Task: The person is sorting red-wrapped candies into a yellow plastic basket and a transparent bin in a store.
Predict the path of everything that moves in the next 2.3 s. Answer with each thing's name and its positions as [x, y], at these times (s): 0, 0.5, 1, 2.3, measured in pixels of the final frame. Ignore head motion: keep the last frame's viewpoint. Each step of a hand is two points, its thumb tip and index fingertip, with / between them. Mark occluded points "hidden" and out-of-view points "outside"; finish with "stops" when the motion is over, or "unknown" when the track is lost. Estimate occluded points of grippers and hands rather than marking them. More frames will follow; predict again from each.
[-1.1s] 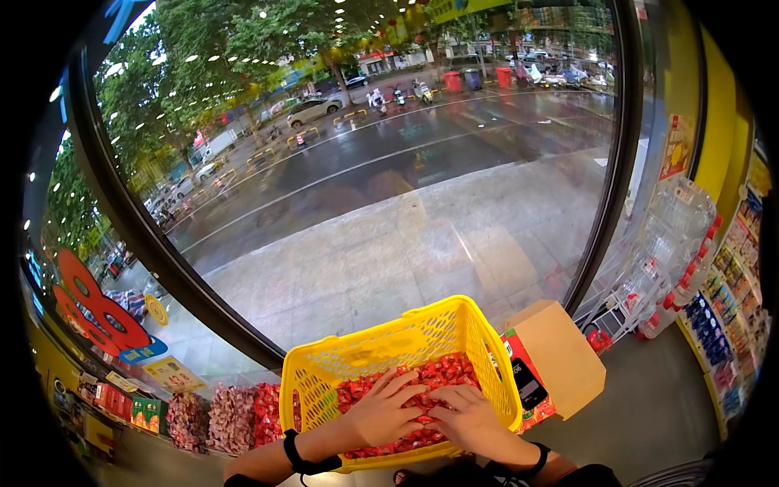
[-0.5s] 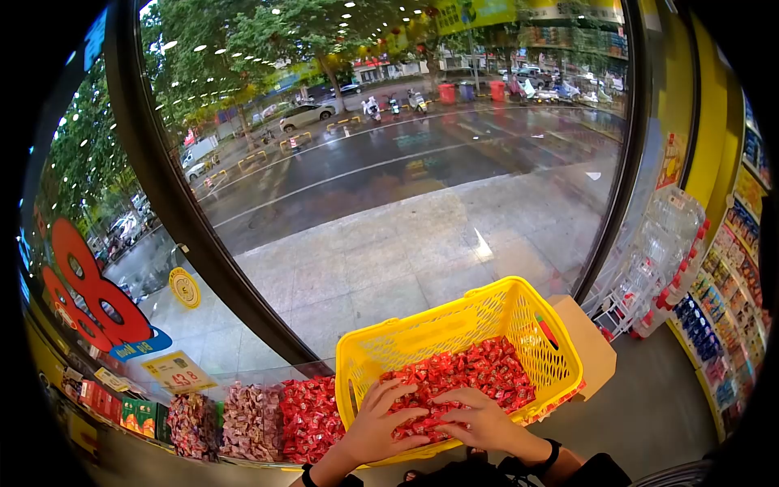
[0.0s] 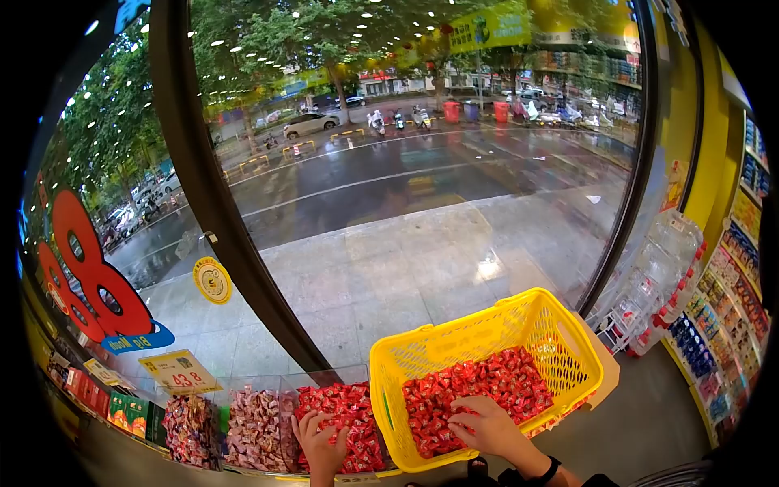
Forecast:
left hand: [347, 432]/[340, 433] [391, 415]/[383, 394] [535, 360]/[539, 346] [525, 403]/[516, 388]
right hand: [452, 430]/[452, 424] [485, 419]/[483, 407] [560, 380]/[561, 370] [525, 398]/[528, 389]

